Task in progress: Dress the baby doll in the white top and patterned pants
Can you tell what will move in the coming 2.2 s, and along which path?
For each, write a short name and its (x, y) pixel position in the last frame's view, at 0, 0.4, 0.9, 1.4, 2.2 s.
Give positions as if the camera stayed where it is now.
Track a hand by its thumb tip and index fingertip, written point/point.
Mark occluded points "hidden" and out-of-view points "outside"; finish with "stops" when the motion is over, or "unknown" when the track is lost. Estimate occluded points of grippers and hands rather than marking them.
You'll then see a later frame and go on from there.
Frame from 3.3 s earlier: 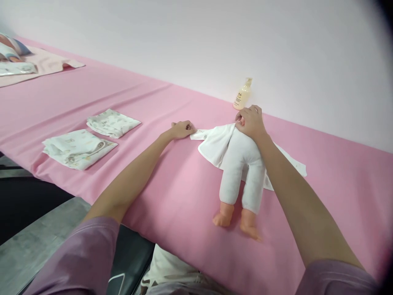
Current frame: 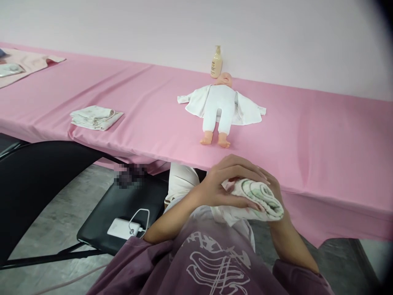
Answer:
white patterned baby pants: (253, 202) (239, 191) (228, 188) (223, 187) (220, 192)
left hand: (261, 222)/(269, 185) (233, 190)/(216, 178) (220, 182)/(215, 173) (219, 179)/(222, 177) (227, 189)/(222, 182)
right hand: (234, 191)/(230, 185) (258, 179)/(244, 169) (266, 190)/(269, 185) (267, 183)/(255, 180) (238, 196)/(236, 192)

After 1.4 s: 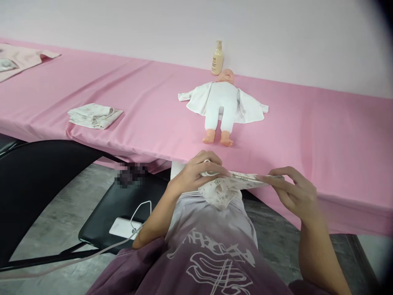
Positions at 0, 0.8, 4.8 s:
white patterned baby pants: (228, 186) (225, 191) (254, 64)
left hand: (225, 178)/(228, 176) (233, 188)/(227, 181) (231, 56)/(237, 73)
right hand: (272, 181)/(261, 179) (242, 195)/(240, 191) (273, 51)/(269, 89)

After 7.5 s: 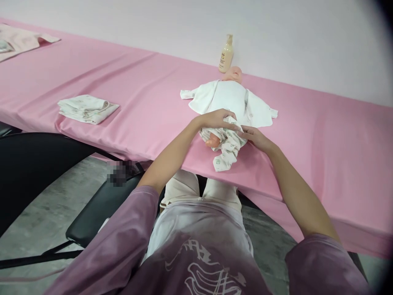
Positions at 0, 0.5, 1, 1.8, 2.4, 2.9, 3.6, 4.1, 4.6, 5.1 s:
baby doll: (228, 103) (227, 102) (228, 104) (229, 103) (230, 103) (230, 103) (235, 102) stops
left hand: (239, 130)/(236, 127) (241, 110)/(239, 120) unknown
right hand: (237, 135)/(232, 134) (242, 129)/(246, 127) (238, 131)/(241, 126) (236, 132)/(228, 126) (237, 141)/(229, 131) (239, 131)/(231, 121) (238, 130)/(230, 121) (238, 135)/(231, 130) (235, 142)/(229, 134) (236, 148)/(229, 140)

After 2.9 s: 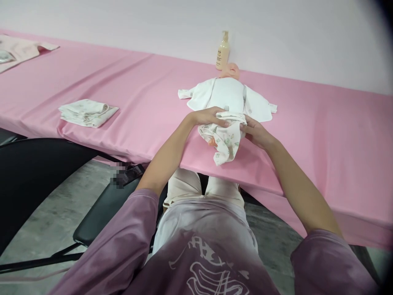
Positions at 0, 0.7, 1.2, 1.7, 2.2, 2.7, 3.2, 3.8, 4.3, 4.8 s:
white patterned baby pants: (225, 136) (226, 133) (227, 134) (226, 133) (228, 133) (229, 131) (229, 130) (227, 130) (225, 138) (236, 144)
left hand: (230, 128)/(231, 125) (231, 130)/(230, 125) (232, 126)/(231, 123) (232, 128)/(231, 123) (235, 127)/(231, 121) (229, 130)/(230, 125) (229, 130)/(230, 127) (229, 129)/(231, 126) (227, 135)/(232, 131) (229, 142)/(223, 139)
right hand: (238, 126)/(229, 117) (237, 126)/(229, 118) (237, 130)/(230, 127) (234, 138)/(228, 131) (236, 143)/(229, 137) (241, 127)/(229, 129) (243, 127)/(236, 133) (236, 135)/(228, 124) (228, 143)/(237, 145) (246, 145)/(250, 145)

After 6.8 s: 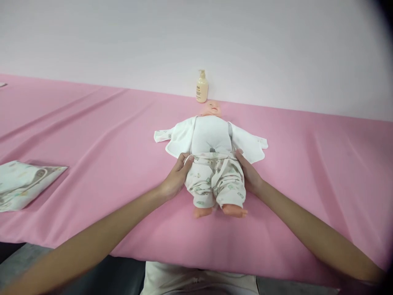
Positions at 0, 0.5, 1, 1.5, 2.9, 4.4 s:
white patterned baby pants: (215, 179) (213, 174) (211, 169) (213, 166) (214, 162) (210, 159)
left hand: (197, 155)/(193, 163) (202, 144)/(195, 151) (195, 136)/(191, 146) (199, 133)/(194, 139) (195, 131)/(194, 138) (197, 120)/(194, 126)
right hand: (235, 147)/(223, 157) (223, 144)/(226, 149) (224, 135)/(228, 144) (228, 134)/(228, 141) (227, 127)/(225, 135) (222, 121)/(227, 131)

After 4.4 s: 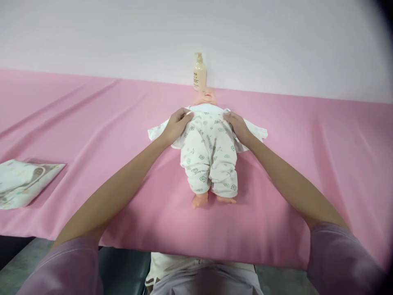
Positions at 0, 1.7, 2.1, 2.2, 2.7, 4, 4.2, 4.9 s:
left hand: (193, 112)/(191, 118) (191, 135)/(192, 125) (187, 133)/(188, 126) (190, 135)/(190, 127) (189, 126)/(192, 120) (186, 118)/(186, 118) (187, 116)/(187, 115) (205, 193)/(199, 186)
right hand: (221, 111)/(226, 122) (227, 135)/(225, 130) (226, 132)/(226, 129) (226, 136)/(225, 130) (225, 129)/(222, 124) (227, 115)/(228, 118) (228, 114)/(229, 117) (220, 182)/(217, 186)

